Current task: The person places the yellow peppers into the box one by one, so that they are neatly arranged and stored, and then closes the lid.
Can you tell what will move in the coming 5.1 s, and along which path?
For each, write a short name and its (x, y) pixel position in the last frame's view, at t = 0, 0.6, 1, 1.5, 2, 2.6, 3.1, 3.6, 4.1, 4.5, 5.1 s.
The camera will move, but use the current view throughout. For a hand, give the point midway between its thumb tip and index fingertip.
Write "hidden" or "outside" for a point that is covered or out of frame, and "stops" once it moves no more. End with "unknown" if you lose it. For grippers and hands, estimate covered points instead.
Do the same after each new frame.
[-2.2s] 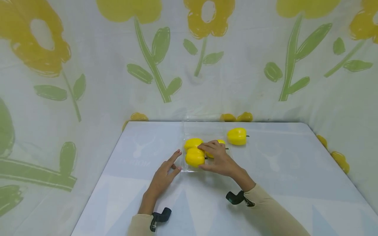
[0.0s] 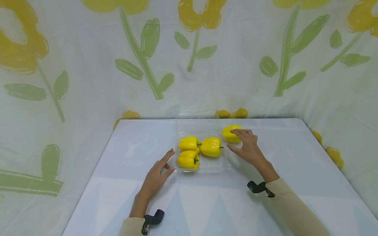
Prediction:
yellow bell pepper: (232, 134) (231, 133) (232, 134) (232, 133) (232, 133) (236, 134) (240, 135) (242, 136) (242, 138) (238, 141) (233, 144)
right hand: (228, 140) (237, 135) (238, 133) (236, 133) (236, 133) (241, 134) (245, 135) (247, 136) (247, 138) (243, 141) (238, 145)

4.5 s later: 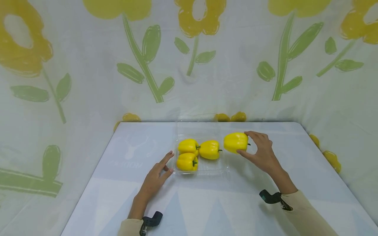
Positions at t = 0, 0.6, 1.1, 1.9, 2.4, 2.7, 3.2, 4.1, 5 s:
yellow bell pepper: (236, 142) (231, 146) (226, 149) (217, 154) (214, 157) (214, 158) stops
right hand: (241, 143) (236, 147) (230, 151) (221, 155) (218, 158) stops

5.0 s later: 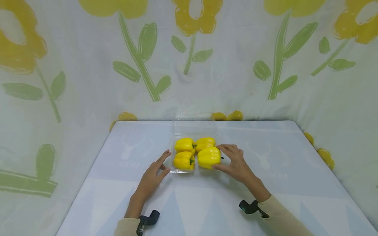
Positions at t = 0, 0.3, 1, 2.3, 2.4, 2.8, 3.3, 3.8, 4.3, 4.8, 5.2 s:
right hand: (213, 158) (211, 159) (212, 158) (221, 137) (220, 137) (220, 134) (219, 131) (218, 129) stops

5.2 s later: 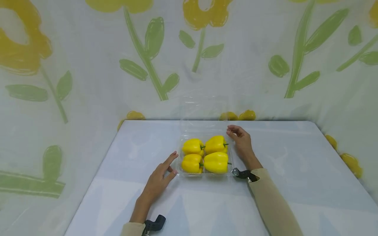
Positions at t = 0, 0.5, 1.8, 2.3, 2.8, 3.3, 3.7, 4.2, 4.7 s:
right hand: (227, 129) (228, 130) (229, 135) (230, 135) (231, 135) (230, 136) (229, 137) (229, 136) (230, 139)

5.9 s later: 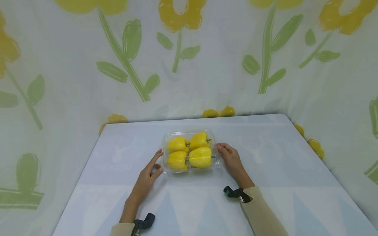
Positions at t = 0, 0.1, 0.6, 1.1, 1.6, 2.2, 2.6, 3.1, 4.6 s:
left hand: (161, 160) (161, 160) (161, 161) (161, 161) (161, 160) (161, 160) (161, 160) (160, 160) (162, 171)
right hand: (216, 146) (216, 147) (217, 152) (218, 157) (218, 166) (216, 172) (216, 172) (217, 160) (217, 160)

